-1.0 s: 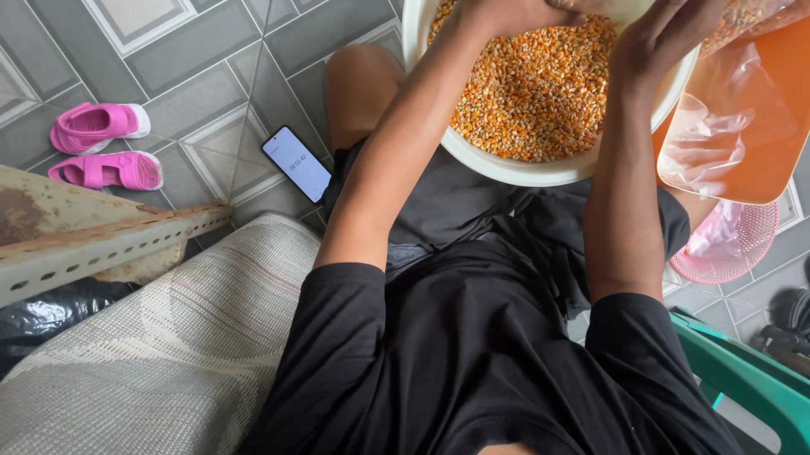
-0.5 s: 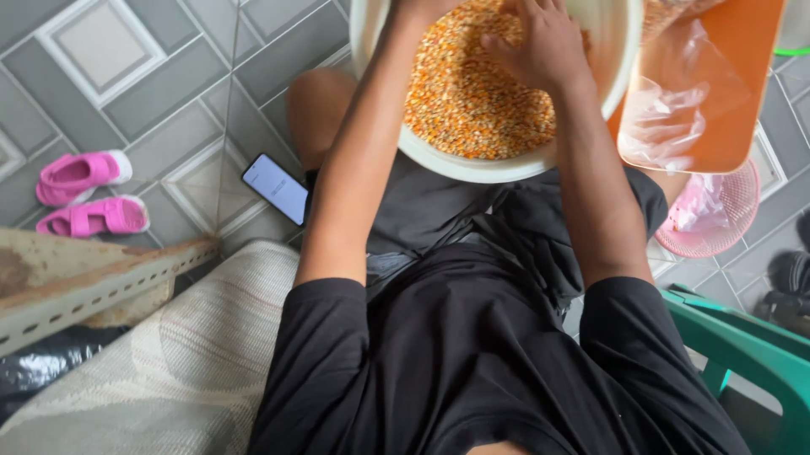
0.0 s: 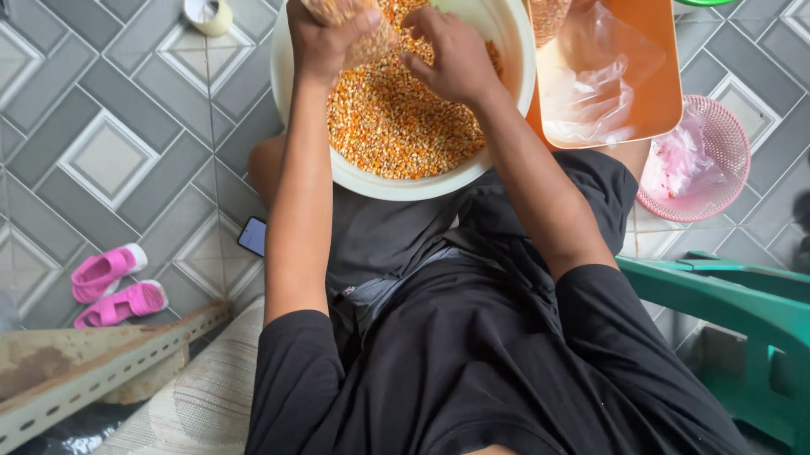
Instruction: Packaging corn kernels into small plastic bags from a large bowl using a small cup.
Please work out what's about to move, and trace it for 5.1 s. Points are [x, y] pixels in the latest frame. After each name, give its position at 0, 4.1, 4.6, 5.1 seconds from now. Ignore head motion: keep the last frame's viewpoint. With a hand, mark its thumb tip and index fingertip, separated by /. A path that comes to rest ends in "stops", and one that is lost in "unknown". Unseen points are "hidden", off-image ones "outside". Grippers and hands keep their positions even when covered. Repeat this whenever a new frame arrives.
small plastic bag filled with corn: [354, 28] hidden [566, 11] [560, 5]
left hand: [379, 11]/[353, 2] [466, 244]/[459, 227] [536, 52]/[530, 31] [380, 11]/[373, 2]

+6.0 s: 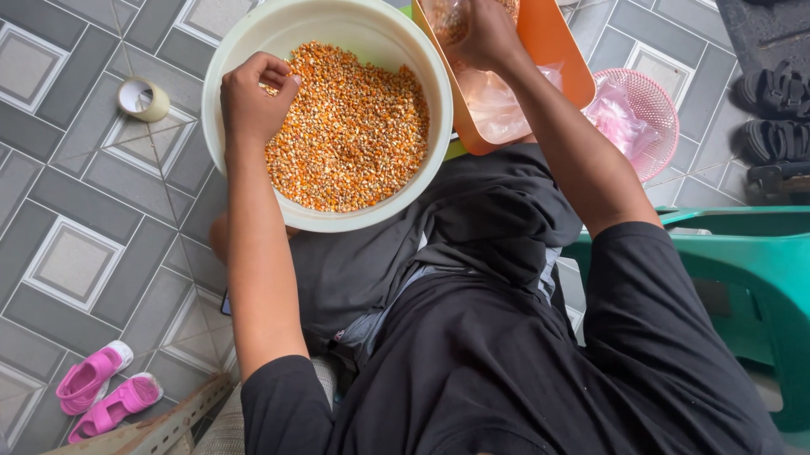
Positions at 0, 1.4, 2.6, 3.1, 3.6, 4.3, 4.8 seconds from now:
small plastic bag filled with corn: [456, 18] hidden [504, 73] [504, 73] [501, 60] [495, 37] [467, 34]
crumpled clear plastic bag: [504, 104] [509, 62] hidden [634, 115] stops
left hand: [295, 75]/[287, 76] [295, 80]/[285, 75] [293, 92]/[284, 83] [290, 93]/[280, 85] [295, 90]/[286, 84] [298, 83]/[289, 78] [298, 84]/[289, 79]
right hand: [448, 49]/[466, 8] [517, 58]/[522, 61] unknown

